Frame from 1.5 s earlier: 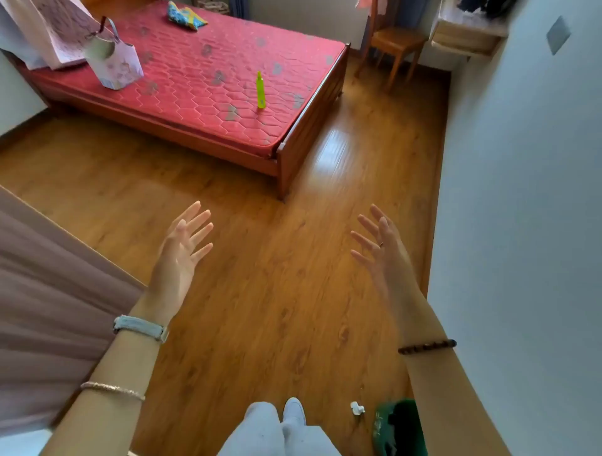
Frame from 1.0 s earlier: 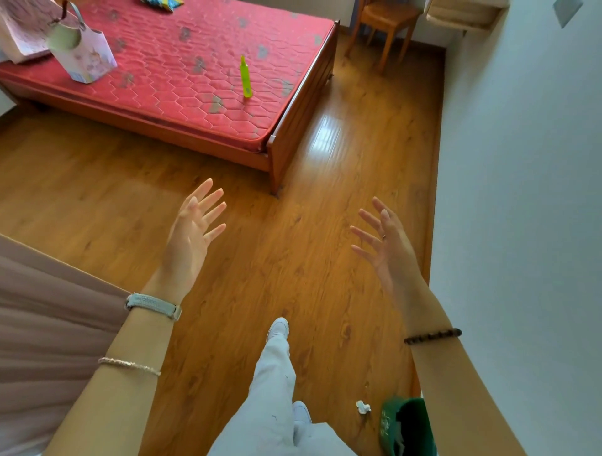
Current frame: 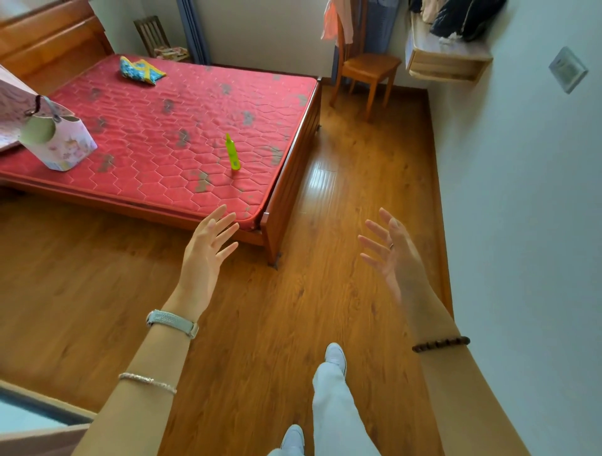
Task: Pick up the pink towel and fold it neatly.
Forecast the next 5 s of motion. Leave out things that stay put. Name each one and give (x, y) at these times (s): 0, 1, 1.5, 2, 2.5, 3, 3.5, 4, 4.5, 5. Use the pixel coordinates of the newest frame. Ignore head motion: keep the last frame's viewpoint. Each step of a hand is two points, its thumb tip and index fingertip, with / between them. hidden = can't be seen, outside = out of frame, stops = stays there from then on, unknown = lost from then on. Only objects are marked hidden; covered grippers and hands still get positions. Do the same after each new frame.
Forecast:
left hand: (215, 220)/(226, 205) (286, 101)/(292, 97) (282, 62)/(289, 60) (296, 41)/(300, 41) (313, 17)/(315, 17) (319, 8)/(321, 9) outside outside outside outside
right hand: (387, 221)/(376, 210) (404, 93)/(392, 104) (381, 48)/(376, 58) (379, 31)/(376, 39) outside/(382, 9) outside outside outside outside outside

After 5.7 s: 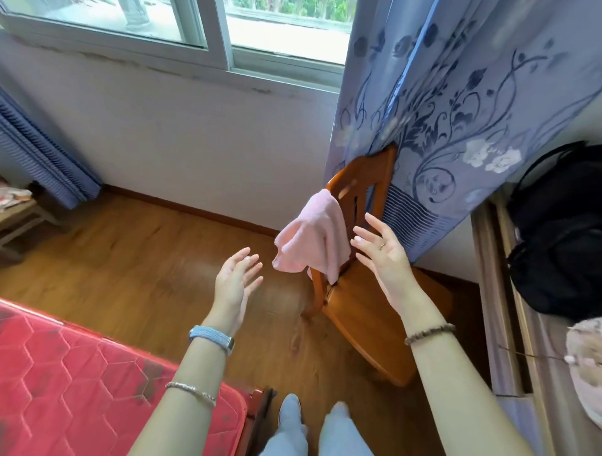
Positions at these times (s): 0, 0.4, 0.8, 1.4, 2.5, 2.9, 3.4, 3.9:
pink towel: (314, 237) (314, 237) (314, 238) (304, 239) (112, 227) (14, 250) outside outside
left hand: (248, 258)/(249, 249) (282, 253)/(277, 251) (296, 241)/(296, 245) (265, 223)/(271, 225) outside outside outside outside
right hand: (356, 236)/(365, 214) (353, 213)/(359, 199) (336, 198)/(341, 190) (329, 183)/(325, 189) (66, 135)/(72, 145) outside outside outside

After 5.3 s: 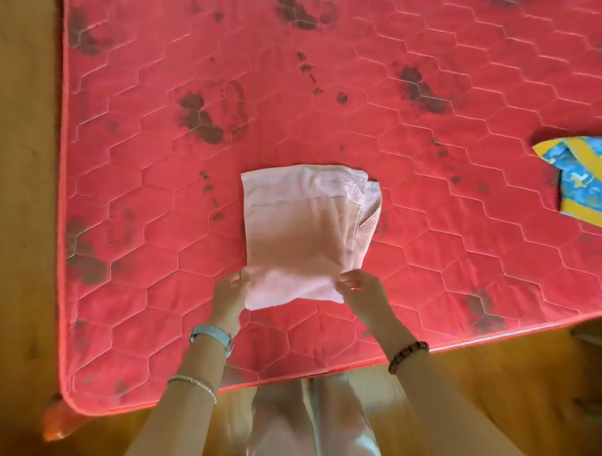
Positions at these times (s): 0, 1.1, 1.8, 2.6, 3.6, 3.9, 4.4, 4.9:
pink towel: (306, 235) (302, 226) (303, 224) (314, 235) outside hidden hidden (288, 208)
left hand: (248, 280)/(254, 285) (249, 201)/(246, 216) (261, 199)/(252, 209) (255, 251)/(250, 257) outside unknown
right hand: (335, 280)/(340, 279) (382, 193)/(380, 196) (348, 193)/(356, 198) (370, 231)/(373, 234) outside unknown

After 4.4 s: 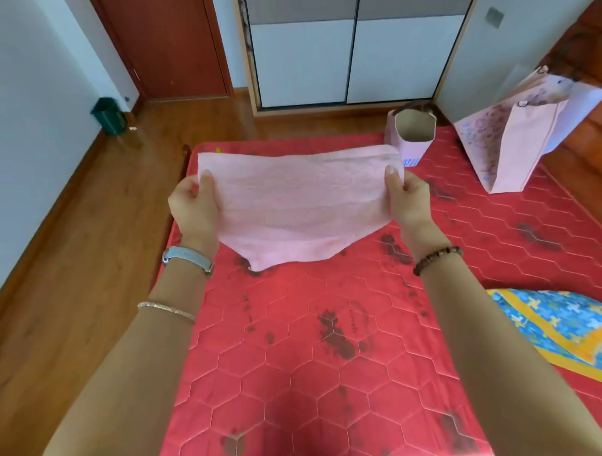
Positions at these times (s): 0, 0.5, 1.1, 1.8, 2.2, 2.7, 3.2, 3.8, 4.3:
pink towel: (299, 205) (298, 334) (301, 350) (301, 344) (300, 347) stops
left hand: (206, 173)/(213, 188) (231, 329)/(234, 342) (249, 369)/(252, 373) (256, 371)/(253, 373) (254, 398)/(256, 405) (251, 412)/(252, 417) (249, 433)/(249, 437) (252, 366)/(250, 370) (301, 365)/(302, 345)
right hand: (389, 170)/(390, 190) (362, 317)/(362, 330) (354, 362)/(353, 367) (345, 356)/(354, 360) (356, 380)/(359, 393) (361, 392)/(362, 402) (360, 408)/(369, 411) (347, 343)/(349, 344) (316, 356)/(312, 341)

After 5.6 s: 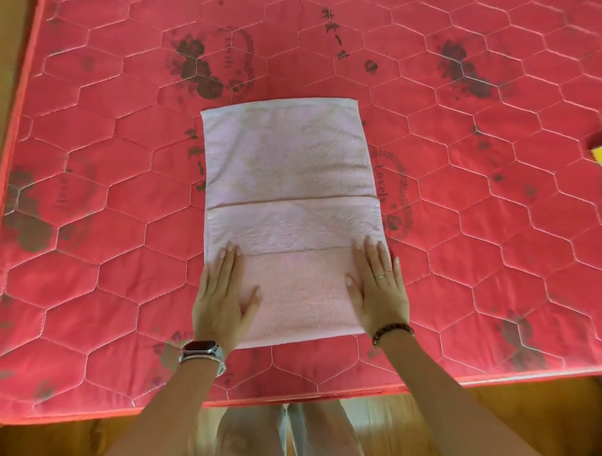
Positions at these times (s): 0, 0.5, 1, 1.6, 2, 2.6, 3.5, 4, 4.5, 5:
pink towel: (293, 221) (293, 221) (294, 221) (301, 251) (297, 219) (294, 183) (291, 189) stops
left hand: (254, 289)/(234, 253) (228, 356)/(227, 307) (212, 346)/(218, 332) (209, 373)/(213, 360) (191, 254)/(189, 250) (197, 132)/(197, 136) (276, 173)/(263, 142) (281, 191)/(269, 159) (250, 233)/(228, 192) (220, 243)/(226, 218)
right hand: (353, 276)/(363, 245) (375, 335)/(368, 302) (399, 330)/(383, 307) (420, 361)/(415, 349) (415, 226)/(411, 211) (379, 109)/(374, 103) (304, 154)/(312, 128) (296, 189)/(305, 154) (338, 215)/(358, 182) (369, 235)/(364, 200)

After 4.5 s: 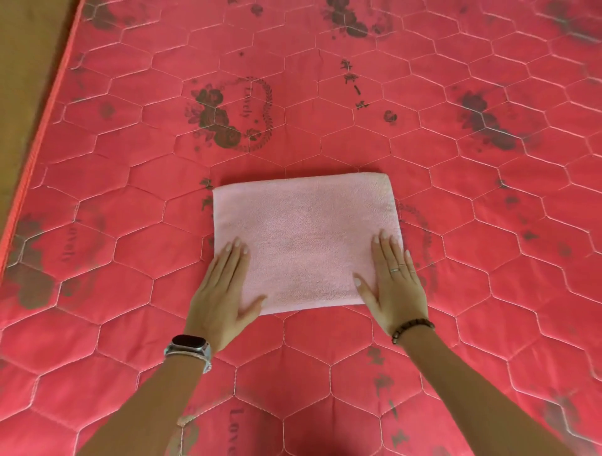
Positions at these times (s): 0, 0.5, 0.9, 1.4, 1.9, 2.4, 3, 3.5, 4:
pink towel: (306, 243) (306, 240) (311, 278) (315, 296) (313, 268) stops
left hand: (263, 293)/(242, 248) (231, 301)/(238, 276) (214, 355)/(227, 329) (212, 336)/(212, 318) (216, 255)/(211, 266) (219, 252)/(205, 249) (309, 263)/(301, 236) (270, 265)/(253, 235) (225, 269)/(207, 248)
right hand: (359, 276)/(379, 240) (390, 294)/(385, 257) (415, 336)/(399, 312) (426, 307)/(424, 305) (408, 238)/(413, 243) (399, 232)/(407, 232) (318, 260)/(323, 231) (372, 253)/(384, 228) (393, 253)/(399, 225)

